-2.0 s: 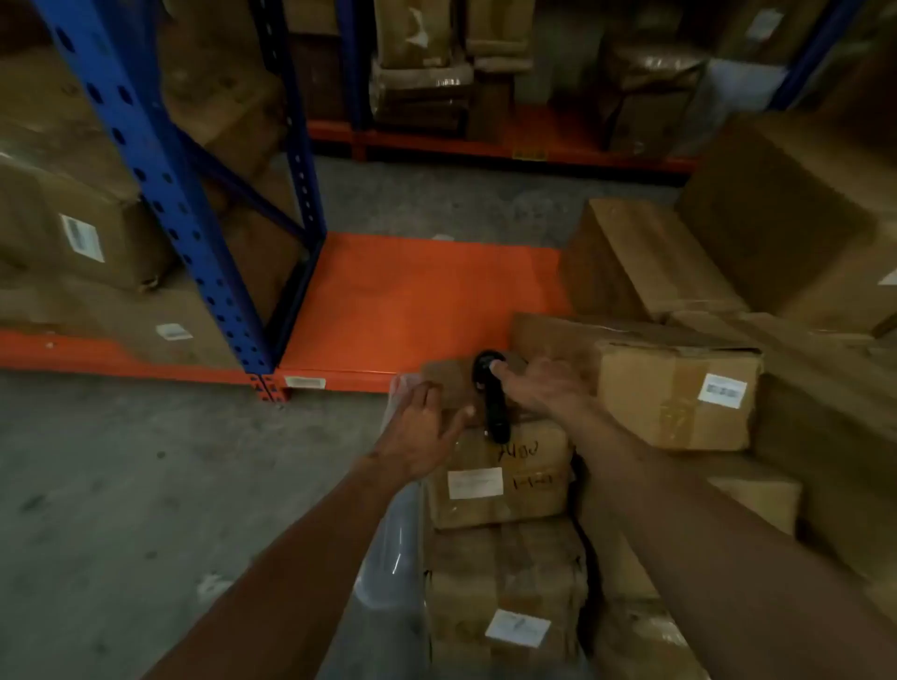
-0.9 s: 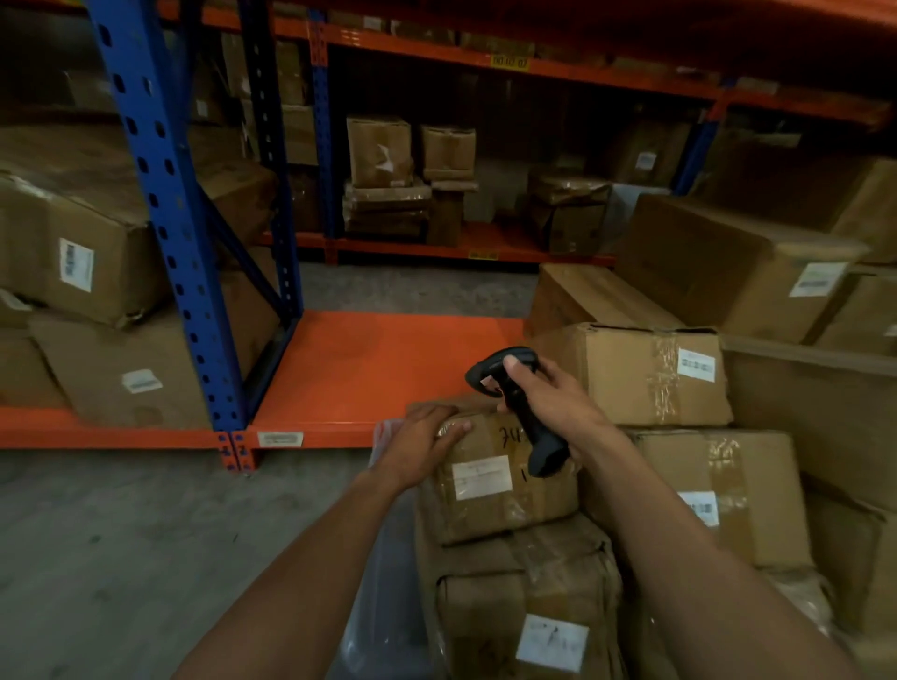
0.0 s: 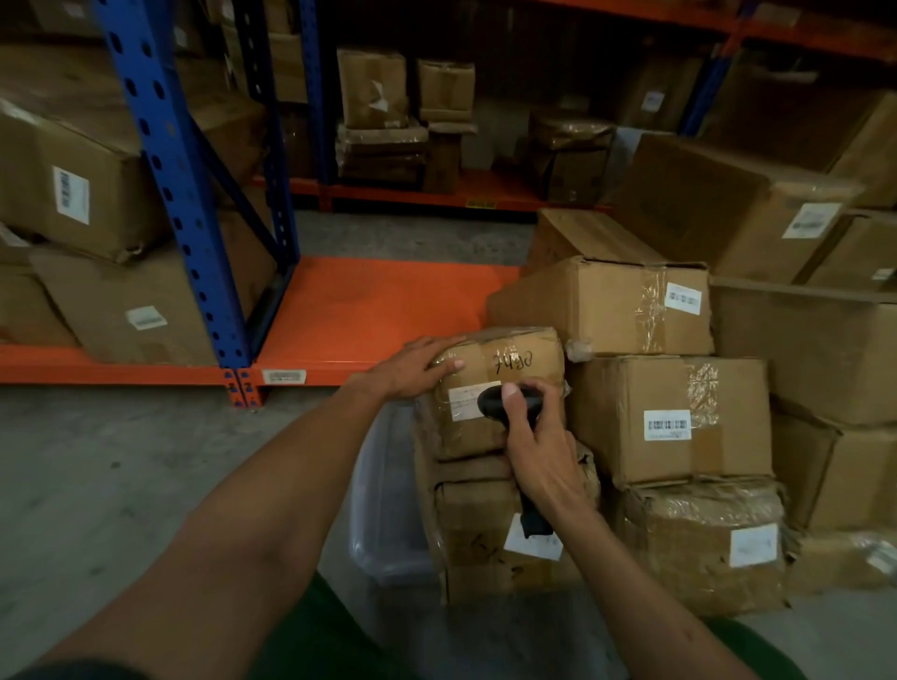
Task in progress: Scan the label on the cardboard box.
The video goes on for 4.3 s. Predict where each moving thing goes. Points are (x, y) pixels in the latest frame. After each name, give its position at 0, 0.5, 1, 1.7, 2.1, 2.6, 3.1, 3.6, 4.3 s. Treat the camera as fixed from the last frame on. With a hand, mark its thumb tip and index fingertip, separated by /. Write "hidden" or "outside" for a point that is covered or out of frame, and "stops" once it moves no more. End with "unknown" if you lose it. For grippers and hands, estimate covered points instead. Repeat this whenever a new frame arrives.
black handheld barcode scanner: (519, 446) (517, 446) (521, 448) (521, 448) (521, 445) (520, 447) (532, 465) (526, 451) (516, 433)
cardboard box marked 7480: (493, 394) (492, 393) (492, 392) (491, 392) (491, 392) (491, 392) (491, 392) (489, 374) (485, 341)
left hand: (460, 363)/(461, 340) (458, 363)/(460, 340) (458, 362)/(462, 340) (460, 363)/(463, 340) (460, 362)/(462, 341) (460, 363)/(464, 341) (479, 376)/(461, 340) (470, 348)/(459, 319) (472, 309)/(459, 285)
right hand: (512, 385)/(516, 381) (511, 389)/(514, 380) (515, 391)/(518, 385) (514, 388)/(519, 383) (512, 385)/(516, 378) (511, 385)/(516, 377) (500, 425)/(521, 397) (489, 418)/(516, 389) (495, 425)/(520, 417)

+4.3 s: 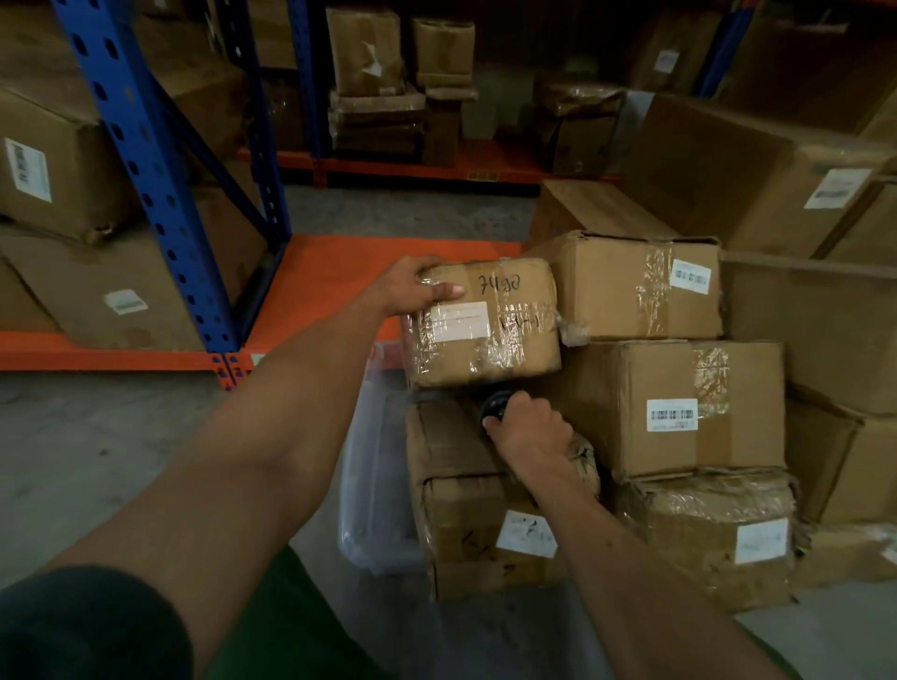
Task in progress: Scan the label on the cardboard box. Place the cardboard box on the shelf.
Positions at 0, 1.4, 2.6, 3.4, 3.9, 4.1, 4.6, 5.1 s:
black handheld barcode scanner: (507, 425) (492, 426) (477, 426) stops
cardboard box marked 7480: (481, 324) (480, 328) (471, 352) (454, 269) (491, 6) outside hidden hidden
left hand: (463, 290)/(450, 264) (461, 295)/(451, 270) (436, 272)/(378, 280) (412, 144)/(390, 152) outside unknown
right hand: (487, 415)/(514, 406) (475, 423)/(496, 389) (487, 266)/(505, 280) (504, 154)/(525, 159) outside unknown

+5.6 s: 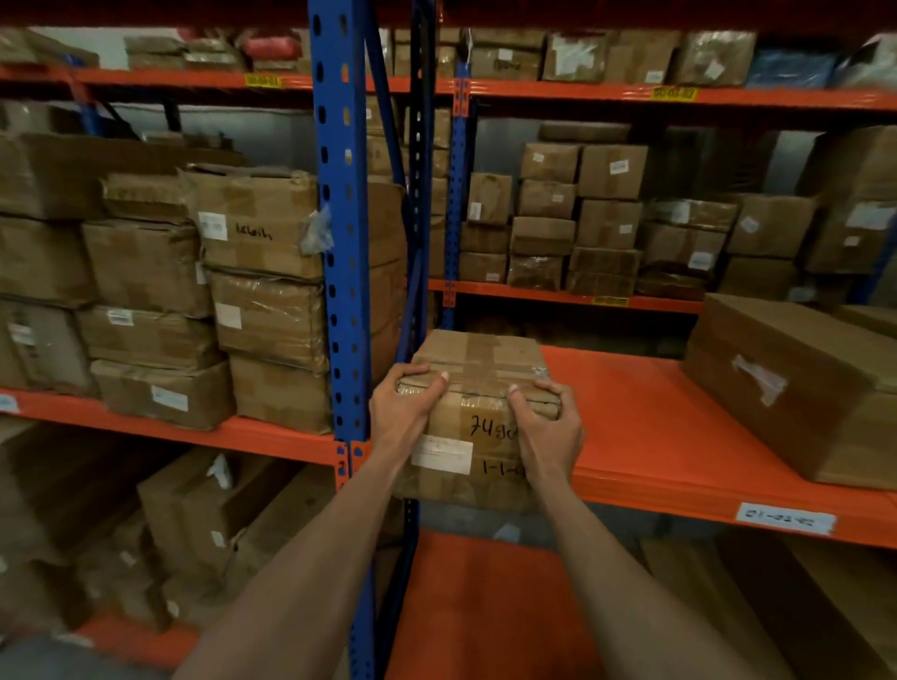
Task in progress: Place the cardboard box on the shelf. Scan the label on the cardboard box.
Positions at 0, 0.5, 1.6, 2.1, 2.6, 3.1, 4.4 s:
cardboard box marked 7480: (472, 423) (447, 388) (436, 384) (435, 381) (431, 386) (431, 386) hidden
left hand: (446, 375)/(431, 373) (424, 376)/(413, 357) (420, 378)/(413, 355) (418, 385)/(408, 356) (497, 539)/(475, 500) outside outside
right hand: (518, 388)/(533, 382) (465, 366)/(484, 360) (445, 370)/(459, 357) (443, 374)/(477, 347) (536, 529)/(554, 496) outside outside

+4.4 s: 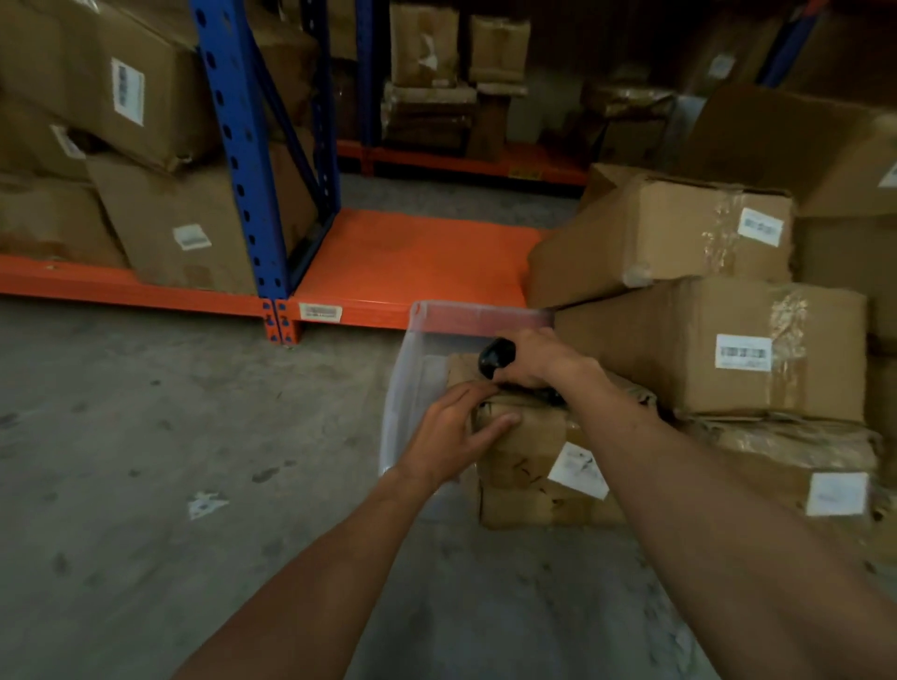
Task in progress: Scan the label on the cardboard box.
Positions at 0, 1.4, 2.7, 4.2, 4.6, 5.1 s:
black handheld barcode scanner: (519, 370) (643, 581) (651, 554) (764, 288) (746, 300) (745, 303)
left hand: (513, 418)/(500, 387) (528, 440)/(517, 393) (525, 437)/(517, 394) (539, 446)/(519, 396) stops
right hand: (491, 375)/(498, 342) (634, 506)/(646, 481) (640, 474)/(657, 455) (745, 262)/(806, 229) (725, 281)/(788, 249) (719, 281)/(799, 248)

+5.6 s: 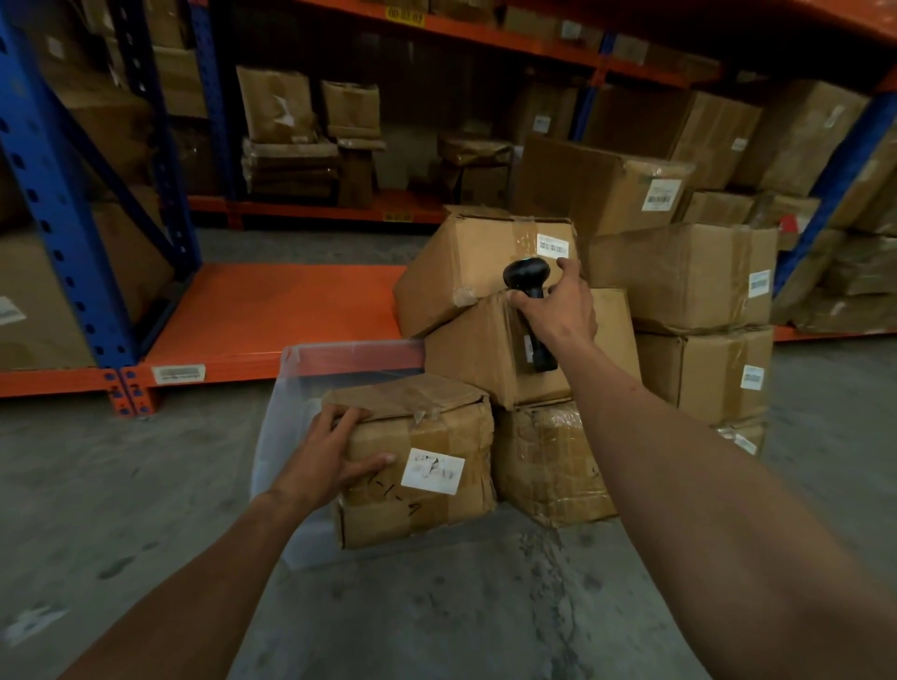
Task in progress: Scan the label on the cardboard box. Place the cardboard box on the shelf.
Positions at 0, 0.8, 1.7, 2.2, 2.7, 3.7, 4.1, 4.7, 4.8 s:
worn cardboard box with tilted white label: (412, 460) (401, 458) (383, 452) (342, 245) outside outside outside outside outside
left hand: (390, 459)/(373, 414) (372, 456)/(360, 413) (353, 402)/(331, 399) (272, 65)/(242, 90) unknown
right hand: (510, 290)/(560, 260) (422, 406)/(457, 367) (393, 402)/(425, 395) (355, 84)/(414, 112) unknown

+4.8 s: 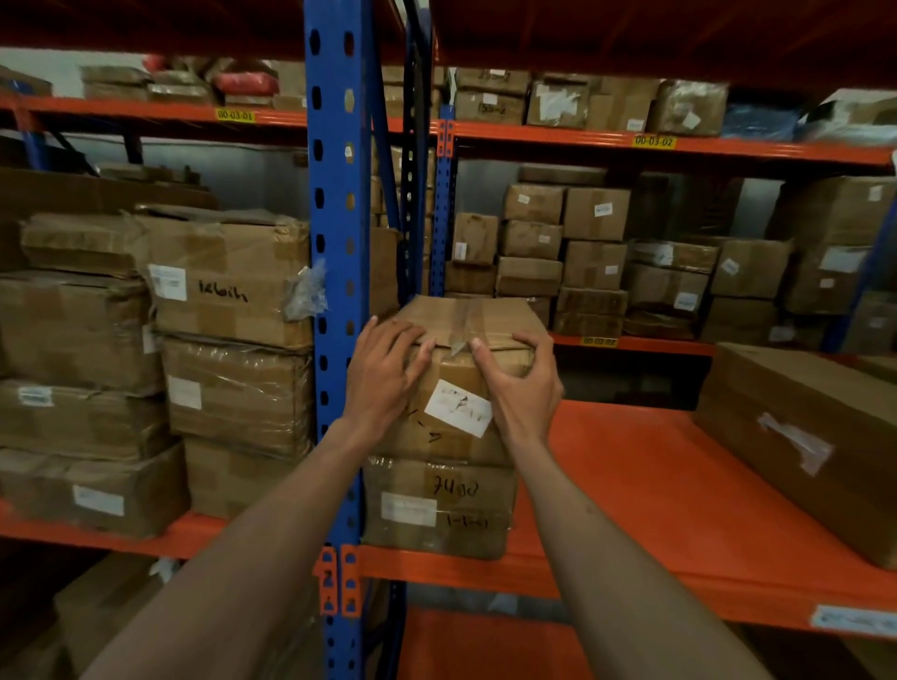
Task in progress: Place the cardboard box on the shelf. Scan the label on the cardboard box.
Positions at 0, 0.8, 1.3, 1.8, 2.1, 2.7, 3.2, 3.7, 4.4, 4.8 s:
left hand: (426, 343)/(417, 333) (424, 343)/(419, 334) (508, 520)/(472, 484) outside outside outside outside outside outside outside
right hand: (476, 342)/(511, 336) (477, 345)/(510, 334) (590, 504)/(611, 464) outside outside outside outside outside outside outside

